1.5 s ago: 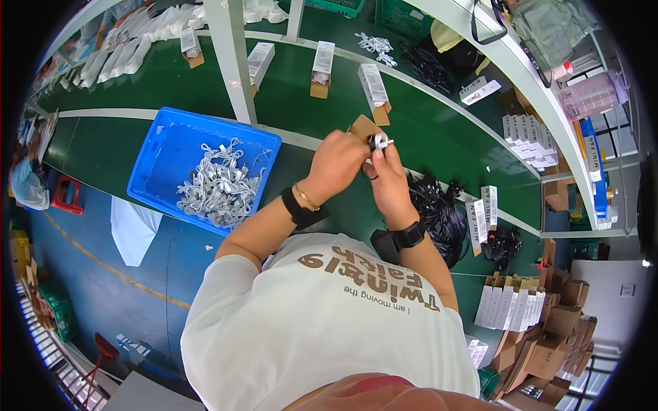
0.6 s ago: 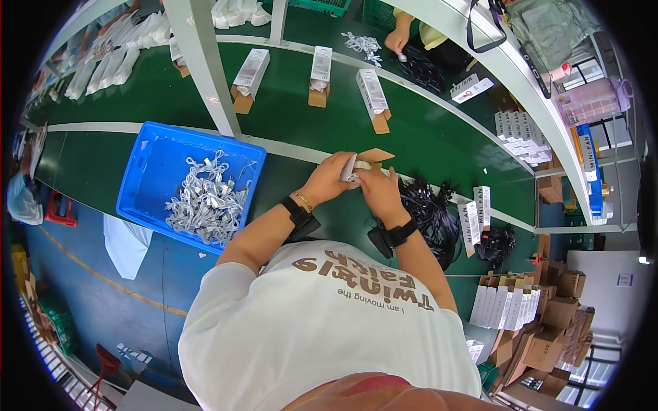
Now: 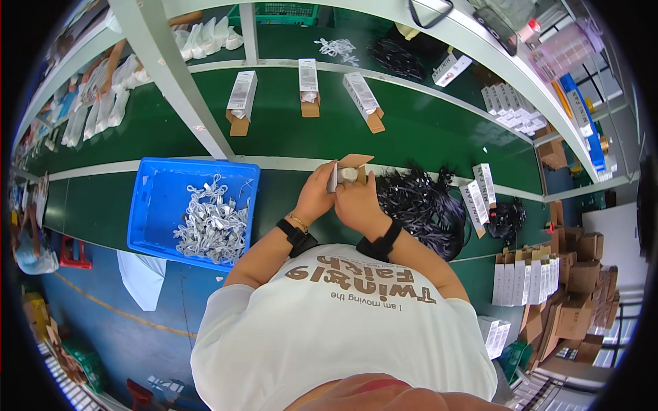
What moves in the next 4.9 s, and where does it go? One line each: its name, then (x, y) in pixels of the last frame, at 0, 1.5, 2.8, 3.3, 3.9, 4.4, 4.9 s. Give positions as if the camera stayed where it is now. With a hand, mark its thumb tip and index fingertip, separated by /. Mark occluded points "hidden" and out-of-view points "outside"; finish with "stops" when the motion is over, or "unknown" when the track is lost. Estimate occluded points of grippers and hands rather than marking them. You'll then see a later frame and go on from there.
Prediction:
white mini fan box: (349, 176) (450, 228) (501, 281) stops
black lanyard: hidden hidden hidden (472, 196) (410, 187) (367, 179) (425, 183)
left hand: (339, 191)/(334, 161) (424, 225)/(431, 206) (382, 190)/(380, 180) (392, 181)/(393, 167) (393, 168)/(408, 169) (342, 181)/(352, 178) (319, 190)/(321, 166)
right hand: (342, 196)/(344, 191) (454, 246)/(482, 239) (430, 211)/(427, 197) (473, 202)/(471, 182) (438, 211)/(432, 203) (397, 199)/(394, 188) (445, 186)/(444, 179)

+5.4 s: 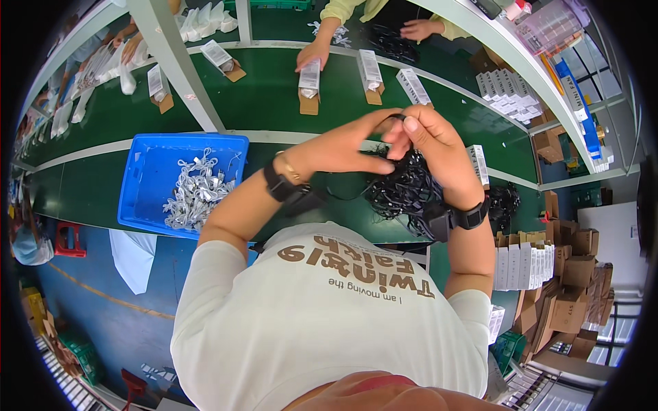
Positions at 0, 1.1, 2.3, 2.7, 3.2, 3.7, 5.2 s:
black lanyard: (395, 125) (342, 192) (352, 192) (345, 179) (353, 191) (396, 184) (467, 194)
coiled white cable: hidden hidden (235, 125) (341, 157) (366, 199) hidden (464, 191)
left hand: (383, 166)/(391, 124) (329, 176)/(325, 177) (227, 142)/(225, 136) (336, 167)/(336, 159) (353, 186)/(353, 179) (397, 179)/(392, 176) (451, 199)/(466, 180)
right hand: (412, 120)/(401, 126) (359, 187)/(356, 183) (359, 190)/(355, 189) (346, 190)/(345, 187) (361, 182)/(360, 178) (406, 187)/(405, 182) (464, 197)/(470, 191)

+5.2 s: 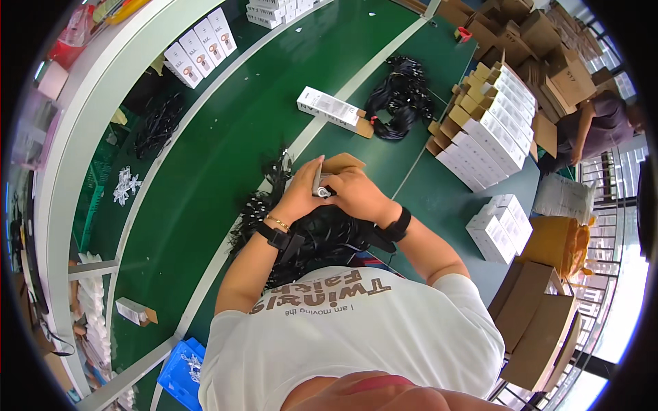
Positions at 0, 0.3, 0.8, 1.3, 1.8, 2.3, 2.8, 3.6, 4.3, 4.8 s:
white mini fan box: (329, 180) (321, 180) (311, 185) (294, 178) (440, 178) (450, 197) stops
white mini fan box: (332, 109) (332, 109) (332, 109) (332, 109) (332, 109) (326, 111) (178, 282) (187, 313) stops
black lanyard: hidden hidden hidden hidden hidden hidden hidden (153, 374) (137, 371) (194, 356)
left hand: (330, 195)/(321, 160) (325, 195)/(314, 163) (323, 199)/(309, 167) (314, 180)/(293, 157) (342, 142)/(341, 118) (327, 117)/(332, 104) (192, 277)/(170, 287) (185, 378)/(171, 357) (114, 386)/(109, 378) (212, 348)/(206, 345)
right hand: (330, 196)/(328, 182) (324, 192)/(323, 181) (315, 189)/(311, 186) (315, 196)/(323, 163) (440, 193)/(454, 167) (372, 202)/(372, 183) (314, 224)/(312, 215) (152, 393)/(135, 388) (152, 365)/(160, 359) (167, 343)/(172, 343)

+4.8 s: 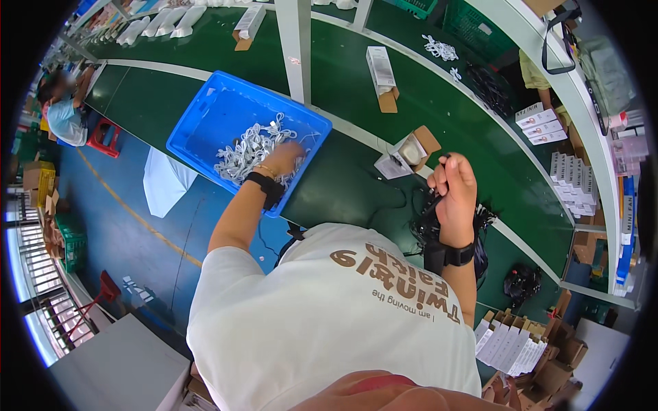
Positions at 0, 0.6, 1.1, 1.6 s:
black lanyard: (427, 187) (404, 206) (398, 208) (427, 201)
coiled white cable: hidden (301, 133) (402, 181) (438, 194)
left hand: (298, 155)/(303, 148) (303, 139)/(299, 135) (396, 182)/(396, 175) (422, 201)/(425, 195)
right hand: (456, 161)/(442, 162) (412, 191)/(406, 184) (396, 188)/(396, 183) (427, 215)/(428, 212)

